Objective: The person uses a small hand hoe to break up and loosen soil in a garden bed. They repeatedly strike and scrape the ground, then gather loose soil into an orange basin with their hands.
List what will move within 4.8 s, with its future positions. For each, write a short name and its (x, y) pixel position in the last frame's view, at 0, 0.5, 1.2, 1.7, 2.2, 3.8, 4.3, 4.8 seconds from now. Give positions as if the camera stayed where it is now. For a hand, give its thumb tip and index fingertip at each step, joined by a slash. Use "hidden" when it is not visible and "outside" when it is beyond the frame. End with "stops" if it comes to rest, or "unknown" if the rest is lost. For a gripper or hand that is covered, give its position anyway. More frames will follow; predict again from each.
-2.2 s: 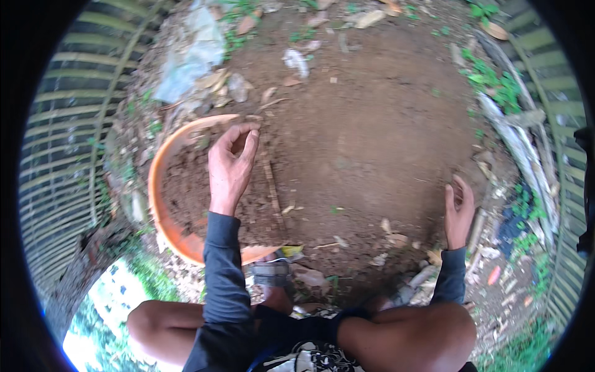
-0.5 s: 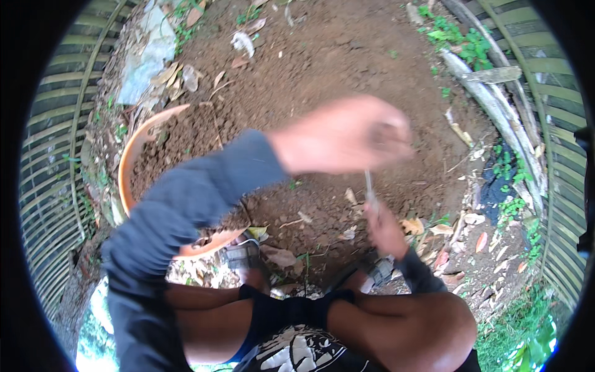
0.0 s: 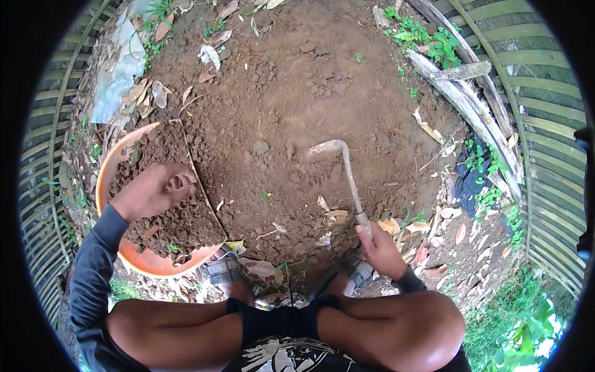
small hand hoe: (353, 186) (374, 168) (305, 193) (311, 163) (323, 171) (331, 62) (320, 77) (350, 105)
orange basin of soil: (160, 200) (160, 200) (160, 200) (160, 200) (160, 200) (159, 200) (153, 218) (152, 224)
left hand: (191, 186)/(191, 182) (184, 176)/(185, 171) (176, 160)/(175, 158) (176, 169)/(175, 165) (174, 167)/(175, 163) (106, 188)/(101, 176) (110, 244)/(104, 233) (95, 221)/(89, 213)
right hand: (358, 222)/(356, 225) (374, 206)/(372, 214) (322, 226)/(327, 222) (316, 188)/(321, 183) (343, 208)/(343, 205) (328, 96)/(321, 101) (317, 137)/(318, 149) (331, 147)/(328, 156)

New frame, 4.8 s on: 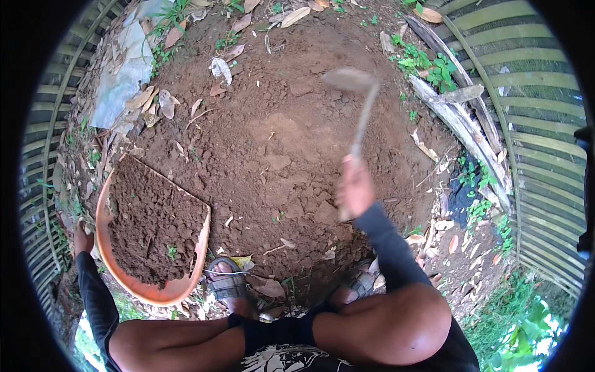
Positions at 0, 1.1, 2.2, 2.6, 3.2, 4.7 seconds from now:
small hand hoe: (362, 128) (373, 213) (407, 188) (403, 187) (361, 215) (358, 210)
left hand: (89, 230)/(83, 222) (181, 142)/(183, 128) (253, 135)/(253, 127) (253, 138)/(253, 128) (235, 139)/(238, 130) (221, 143)/(222, 134)
right hand: (340, 166)/(335, 175) (369, 242)/(371, 238) (380, 232)/(378, 235) (388, 228)/(383, 235) (363, 248)/(363, 246) (357, 247)/(356, 250)

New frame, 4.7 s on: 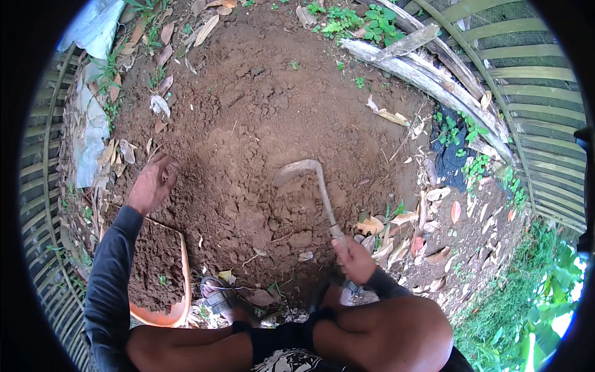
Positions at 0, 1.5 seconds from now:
small hand hoe: (326, 202) (312, 144)
left hand: (173, 175)/(173, 165) (151, 179)/(151, 168)
right hand: (332, 242)/(334, 245) (316, 186)/(318, 195)

